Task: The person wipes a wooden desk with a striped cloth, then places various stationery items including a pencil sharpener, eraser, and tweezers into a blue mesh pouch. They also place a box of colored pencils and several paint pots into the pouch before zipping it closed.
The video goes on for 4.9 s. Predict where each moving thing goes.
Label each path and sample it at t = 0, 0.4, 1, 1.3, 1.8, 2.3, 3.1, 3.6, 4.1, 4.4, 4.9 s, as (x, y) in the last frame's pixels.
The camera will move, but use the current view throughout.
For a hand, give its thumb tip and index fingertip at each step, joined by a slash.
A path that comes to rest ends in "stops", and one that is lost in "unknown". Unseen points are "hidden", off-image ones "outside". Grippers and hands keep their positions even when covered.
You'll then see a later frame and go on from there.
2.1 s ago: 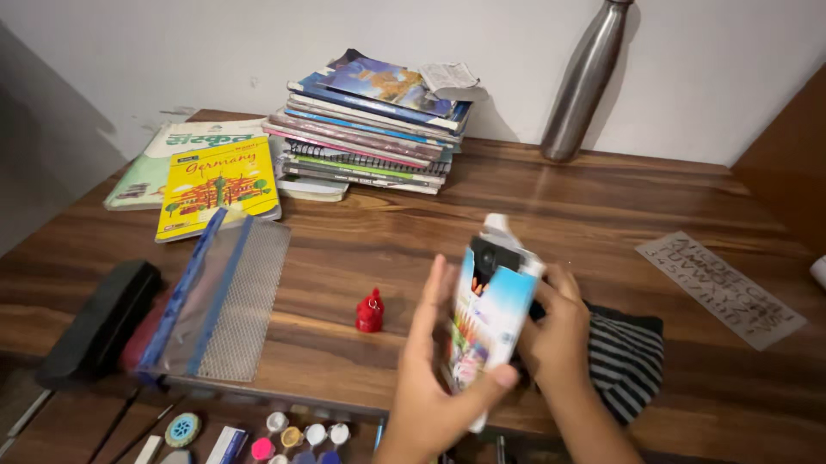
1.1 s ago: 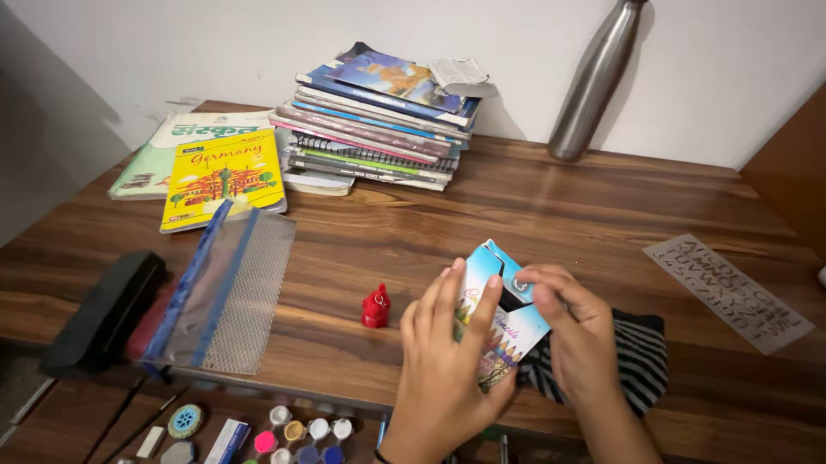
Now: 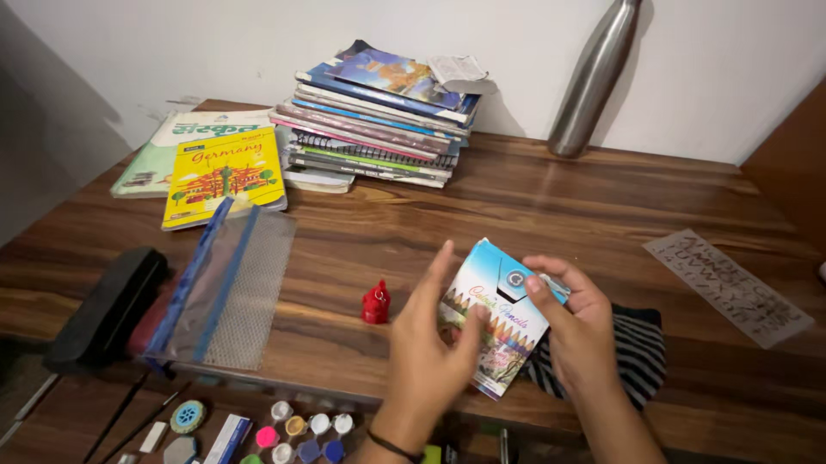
box of colored pencils: (499, 317) (501, 335) (477, 322) (476, 330) (467, 324) (461, 316) outside outside (96, 438) (112, 440) outside
black and grey striped cloth: (622, 353) (622, 353) (629, 343) (559, 323) (529, 345) (600, 371) (577, 379) (556, 384) (557, 380) (561, 376) (569, 370)
left hand: (485, 307)/(447, 238) (488, 305)/(477, 266) (448, 286)/(442, 262) (448, 288)/(450, 264) (435, 281)/(443, 264) (426, 277)/(429, 260) (115, 418)/(146, 399) outside/(3, 376) (76, 383)/(72, 365) (104, 387)/(95, 372) (123, 402)/(106, 385)
right hand: (532, 279)/(526, 261) (545, 281)/(537, 261) (582, 324)/(584, 289) (507, 321)/(488, 275) (503, 377)/(451, 371) (560, 369)/(524, 366) (551, 353)/(522, 357) (544, 354)/(514, 355) (551, 358)/(517, 357) stops

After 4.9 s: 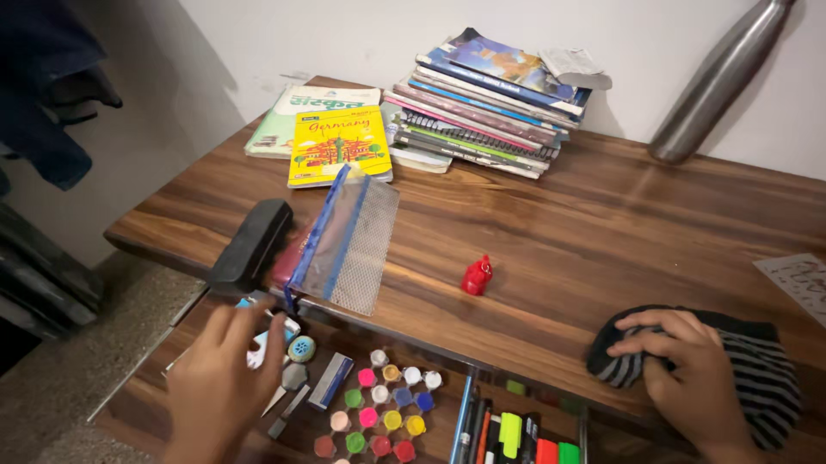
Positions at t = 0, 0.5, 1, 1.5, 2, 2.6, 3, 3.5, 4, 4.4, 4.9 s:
black and grey striped cloth: (710, 361) (713, 367) (727, 366) (706, 353) (681, 343) (688, 307) (696, 290) (718, 301) (738, 298) (698, 296) (642, 286)
blue mesh zipper pouch: (347, 241) (344, 238) (479, 228) (589, 321) (592, 319) (591, 336) (588, 333) (587, 329) (578, 238) (564, 279) (561, 270)
left hand: (279, 320)/(265, 304) (323, 274)/(297, 245) (435, 296)/(419, 261) (554, 356)/(532, 311) (564, 365)/(527, 305) (561, 368)/(526, 308) (556, 369)/(525, 315) (554, 366)/(519, 309) (589, 326)/(603, 277) (574, 361)/(589, 330) (568, 371)/(584, 337)
right hand: (654, 354)/(621, 354) (649, 354)/(620, 354) (661, 349)/(628, 341) (620, 368)/(621, 332) (583, 356)/(576, 333) (590, 294)/(592, 279) (599, 268)/(605, 263) (625, 249)/(639, 250) (665, 233)/(681, 230) (644, 256)/(646, 250) (549, 303)/(545, 287)

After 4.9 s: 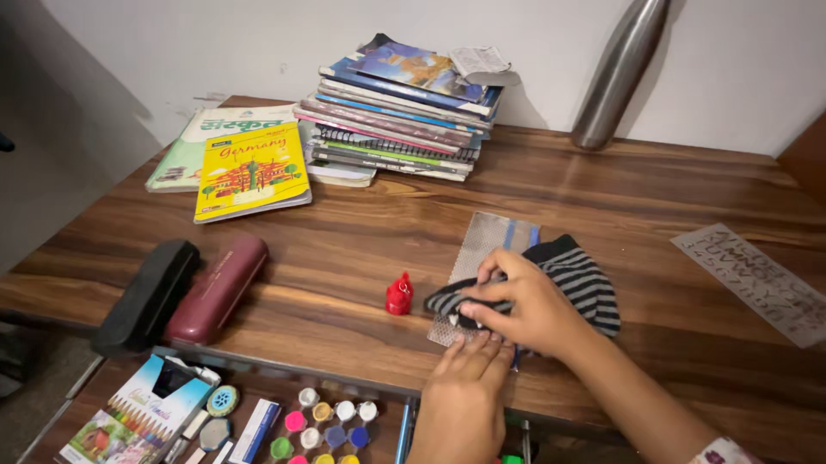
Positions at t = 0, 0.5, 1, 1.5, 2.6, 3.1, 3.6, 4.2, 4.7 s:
black and grey striped cloth: (549, 286) (561, 258) (578, 243) (608, 249) (586, 277) stops
blue mesh zipper pouch: (488, 273) (483, 288) (485, 286) (479, 316) outside outside outside outside outside
left hand: (493, 382)/(505, 344) (493, 387)/(504, 342) (493, 385)/(502, 343) (486, 418)/(485, 390) outside/(357, 459) outside/(312, 442) (305, 448)/(315, 434) (275, 414)/(287, 407) (223, 411)/(241, 401)
right hand: (469, 313)/(465, 296) (479, 257)/(484, 245) (498, 220)/(515, 218) (530, 207)/(548, 203) outside/(370, 439) outside outside outside outside

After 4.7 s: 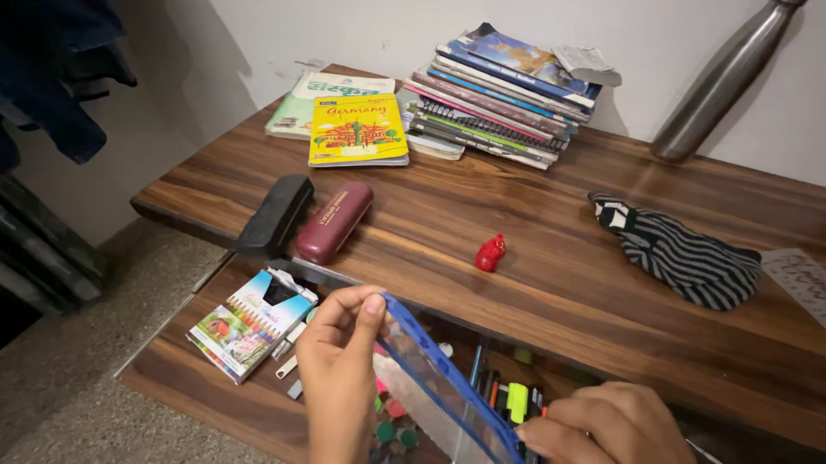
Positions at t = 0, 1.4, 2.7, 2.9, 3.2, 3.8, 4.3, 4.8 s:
blue mesh zipper pouch: (441, 393) (465, 372) (456, 388) (464, 388) (476, 377) (426, 383) (439, 390) (451, 390)
left hand: (376, 298)/(384, 296) (440, 316)/(362, 272) (461, 387)/(404, 332) (453, 397)/(414, 336) (453, 396)/(426, 338) (428, 371)/(411, 325) (443, 366)/(402, 331) (442, 401)/(410, 344)
right hand: (530, 449)/(529, 429) (524, 412)/(515, 372) (505, 373)/(505, 353) (509, 365)/(504, 344) (509, 350)/(505, 332) (517, 368)/(509, 355) (550, 412)/(541, 398) (495, 379)/(493, 360)

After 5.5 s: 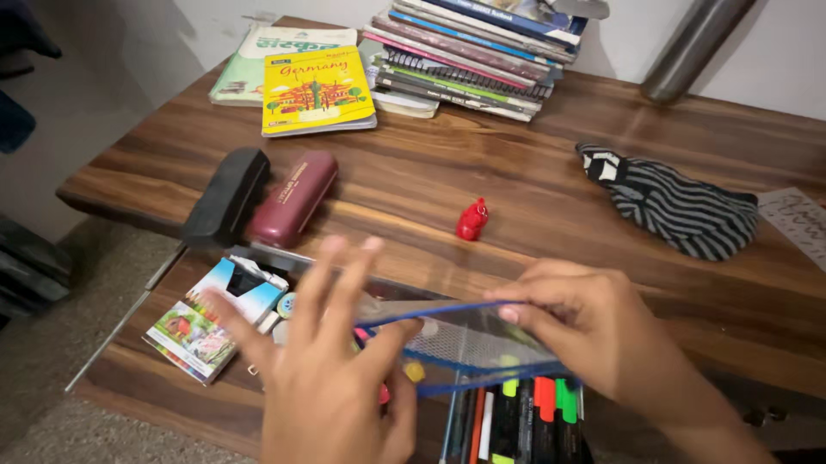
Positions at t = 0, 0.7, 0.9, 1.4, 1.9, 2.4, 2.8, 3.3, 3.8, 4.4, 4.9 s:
blue mesh zipper pouch: (458, 345) (434, 321) (402, 330) (360, 368) (357, 380) (375, 383) (391, 388) (378, 393) (404, 376) (394, 385) (409, 376)
clear and silver pen: (460, 419) (460, 419) (460, 419) (460, 419) (460, 419) outside outside outside hidden hidden (358, 396)
left hand: (400, 372)/(414, 325) (368, 361)/(373, 278) (334, 379)/(334, 293) (298, 420)/(304, 335) (304, 426)/(310, 342) (329, 432)/(331, 349) (345, 439)/(345, 348) (355, 436)/(351, 348) (353, 428)/(359, 339) (352, 419)/(360, 333) (358, 408)/(364, 326)
right hand: (508, 316)/(493, 292) (595, 282)/(588, 258) (539, 332)/(528, 317) (465, 442)/(436, 428) (478, 433)/(441, 425) (467, 440)/(453, 429) outside (402, 424)/(368, 400) (394, 402)/(386, 375) (407, 386)/(375, 371) outside/(447, 449)

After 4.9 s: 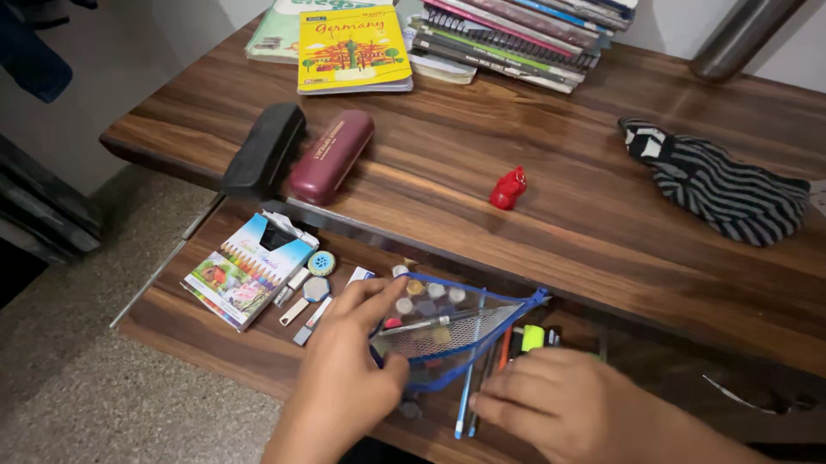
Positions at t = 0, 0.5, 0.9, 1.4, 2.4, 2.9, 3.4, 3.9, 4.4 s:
blue mesh zipper pouch: (445, 329) (445, 329) (445, 324) (443, 324) (425, 333) (427, 332) (445, 330) stops
light blue pencil: (469, 374) (469, 374) (465, 383) (477, 400) (425, 334) (411, 331) (445, 325) stops
dark pencil with blue end: (484, 376) (484, 376) (484, 376) (484, 376) (484, 376) (484, 376) (484, 376) (484, 376) (497, 396)
right hand: (521, 433)/(481, 399) (491, 411)/(465, 379) (493, 406)/(474, 379) (488, 432)/(468, 410) (444, 344)/(450, 335) (447, 342)/(441, 331) (522, 429)/(496, 396) (494, 446)/(472, 409) (496, 462)/(491, 441)

